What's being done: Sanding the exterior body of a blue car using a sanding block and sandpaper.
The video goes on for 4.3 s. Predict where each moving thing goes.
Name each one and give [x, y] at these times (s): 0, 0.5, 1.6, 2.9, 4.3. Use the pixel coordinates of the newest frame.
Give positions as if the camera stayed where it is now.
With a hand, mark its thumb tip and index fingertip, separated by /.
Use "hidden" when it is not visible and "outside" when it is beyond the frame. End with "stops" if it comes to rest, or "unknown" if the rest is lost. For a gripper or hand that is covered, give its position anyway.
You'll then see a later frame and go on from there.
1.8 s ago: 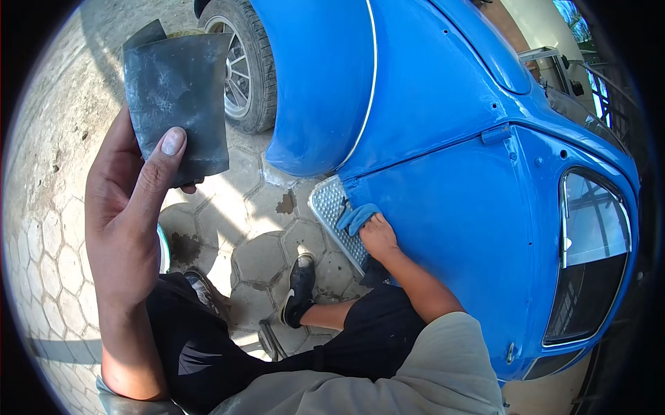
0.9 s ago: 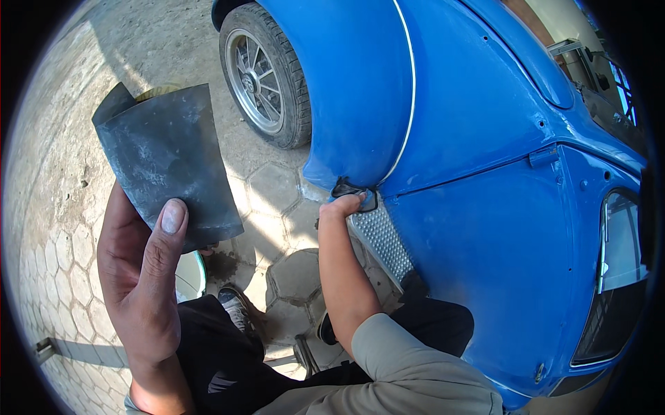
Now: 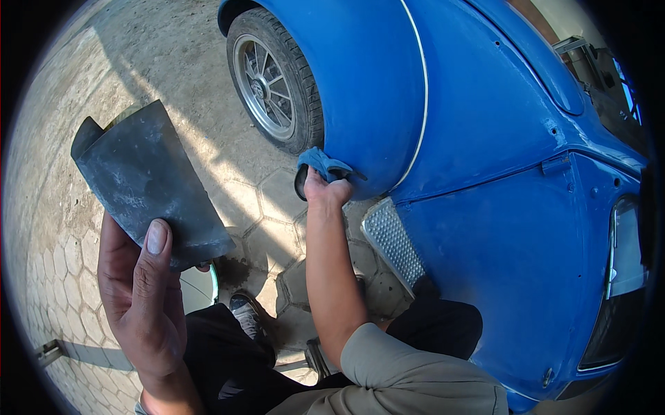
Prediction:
grey sandpaper wrapped around a sanding block: [151, 185] [153, 185] [163, 176] [146, 196] [159, 170]
blue microfiber cloth: [324, 168] [328, 196] [382, 188] [336, 190] [360, 117]
left hand: [152, 232]/[153, 180] [155, 233]/[156, 181] [157, 217]/[163, 168] [147, 239]/[151, 172] [151, 213]/[156, 163]
right hand: [349, 169]/[341, 153] [354, 195]/[341, 180] [376, 177]/[391, 181] [343, 206]/[335, 197] [336, 142]/[354, 125]

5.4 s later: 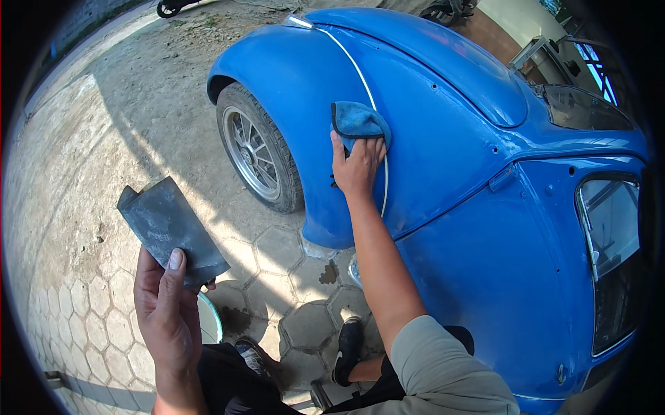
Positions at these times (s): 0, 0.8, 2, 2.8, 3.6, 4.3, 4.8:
grey sandpaper wrapped around a sanding block: [173, 230] [161, 238] [190, 219] [127, 257] [192, 306] hidden hidden
blue microfiber cloth: [359, 124] [261, 122] [425, 296] [414, 384] [411, 409] stops
left hand: [171, 257]/[170, 226] [165, 259]/[167, 223] [193, 232]/[193, 213] [140, 273]/[132, 256] [194, 306]/[188, 306] [198, 305]/[196, 294] [187, 313]/[181, 300]
right hand: [331, 137]/[351, 129] [278, 145]/[276, 139] [436, 291]/[444, 261] [468, 387]/[471, 375] [448, 375]/[450, 362] [456, 374]/[455, 365] [455, 369]/[452, 362]

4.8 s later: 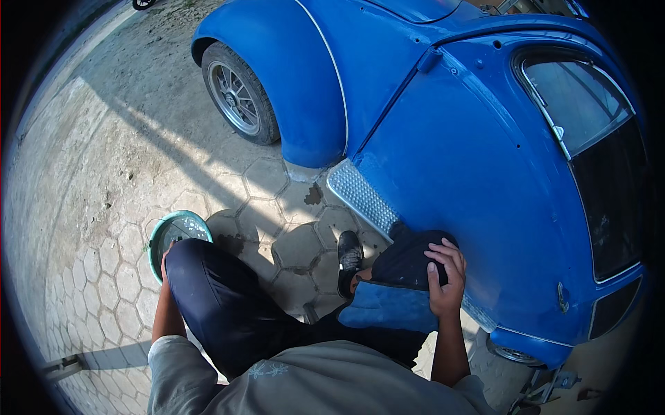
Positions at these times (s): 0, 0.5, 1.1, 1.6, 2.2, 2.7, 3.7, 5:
grey sandpaper wrapped around a sanding block: hidden [173, 233] [153, 250] [170, 255] [159, 246] [149, 239] [280, 178] hidden
left hand: [188, 246]/[183, 237] [171, 231]/[166, 231] [145, 248]/[146, 251] [163, 258]/[157, 257] [168, 247]/[165, 238] [137, 232]/[139, 225] [270, 165]/[280, 168] [275, 148]/[279, 155]
right hand: [433, 265]/[429, 256] [443, 267]/[440, 258] [440, 261]/[436, 253] [438, 262]/[434, 254] [437, 267]/[433, 258] [437, 270]/[434, 262] [368, 235]/[364, 214] [363, 225]/[362, 206]

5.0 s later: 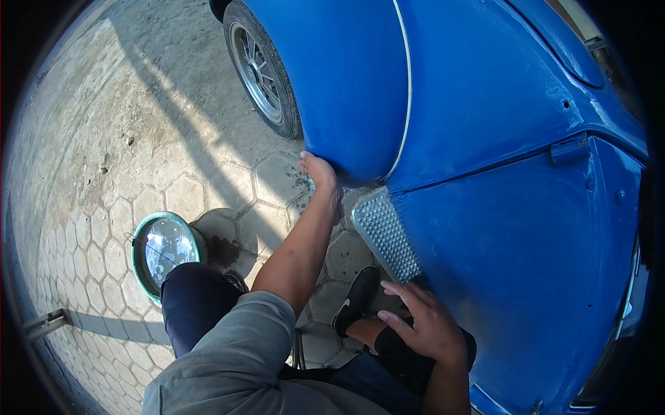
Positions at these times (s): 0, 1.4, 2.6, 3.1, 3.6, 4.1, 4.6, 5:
grey sandpaper wrapped around a sanding block: hidden hidden [329, 114] [328, 131] [334, 165] [321, 120] [336, 177] [325, 155]
left hand: [303, 149]/[308, 154] [323, 141]/[325, 153] [342, 108]/[301, 101] [347, 135]/[316, 105] [349, 168]/[320, 143] [346, 135]/[311, 109] [318, 169]/[322, 165] [325, 151]/[312, 155]

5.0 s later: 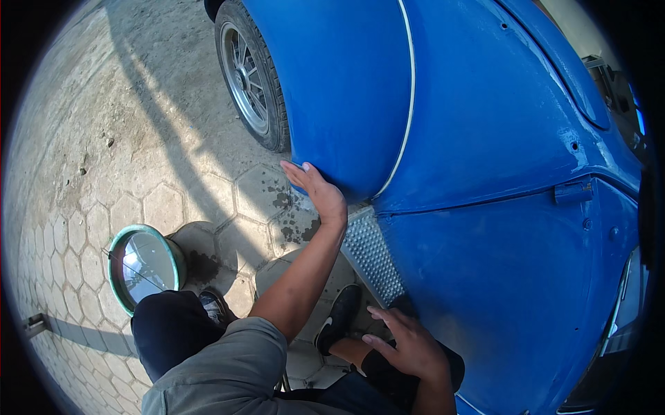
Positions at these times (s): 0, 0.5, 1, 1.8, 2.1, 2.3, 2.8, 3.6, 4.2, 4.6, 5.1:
grey sandpaper wrapped around a sanding block: [301, 170] [299, 160] [328, 114] [336, 180] [328, 105] [328, 148] [337, 127] [340, 152] [351, 156] [330, 169] [354, 271]
left hand: [302, 167]/[288, 169] [320, 151]/[269, 143] [344, 132]/[297, 103] [351, 187]/[321, 159] [354, 122]/[306, 88] [349, 157]/[310, 126] [357, 139]/[326, 102] [343, 175]/[355, 145] [332, 177]/[368, 165] [310, 190]/[344, 184] [356, 264]/[362, 247]
right hand: [365, 339]/[374, 310] [365, 338]/[374, 308] [364, 342]/[372, 311] [366, 343]/[375, 311] [366, 346]/[376, 313] [365, 342]/[376, 309] [361, 351]/[370, 316] [364, 363]/[373, 324] [362, 366]/[370, 328] [365, 368]/[373, 332] [390, 326]/[422, 279]

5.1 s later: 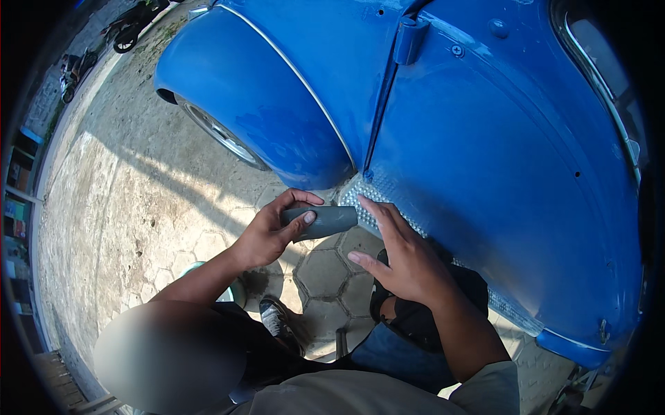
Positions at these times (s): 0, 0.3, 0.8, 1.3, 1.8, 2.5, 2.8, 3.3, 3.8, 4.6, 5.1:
grey sandpaper wrapped around a sanding block: [320, 221] [333, 245] [302, 131] [333, 173] [333, 172] [281, 190] [279, 210] [309, 218] [314, 179] [320, 184] [335, 185]
left hand: [314, 214]/[322, 202] [312, 229]/[315, 220] [271, 207]/[268, 187] [264, 209]/[262, 189] [270, 209]/[268, 188] [270, 192]/[266, 180] [268, 205]/[265, 196] [268, 194]/[266, 181] [242, 200]/[242, 181] [241, 210]/[241, 188] [245, 216]/[247, 192]
right hand: [356, 252]/[366, 202] [338, 249]/[346, 224] [300, 134]/[290, 113] [335, 167]/[355, 162] [335, 163]/[343, 166] [286, 193]/[291, 177] [283, 208]/[277, 202] [313, 209]/[314, 205] [317, 173]/[325, 179] [316, 182]/[321, 181] [336, 180]/[338, 181]

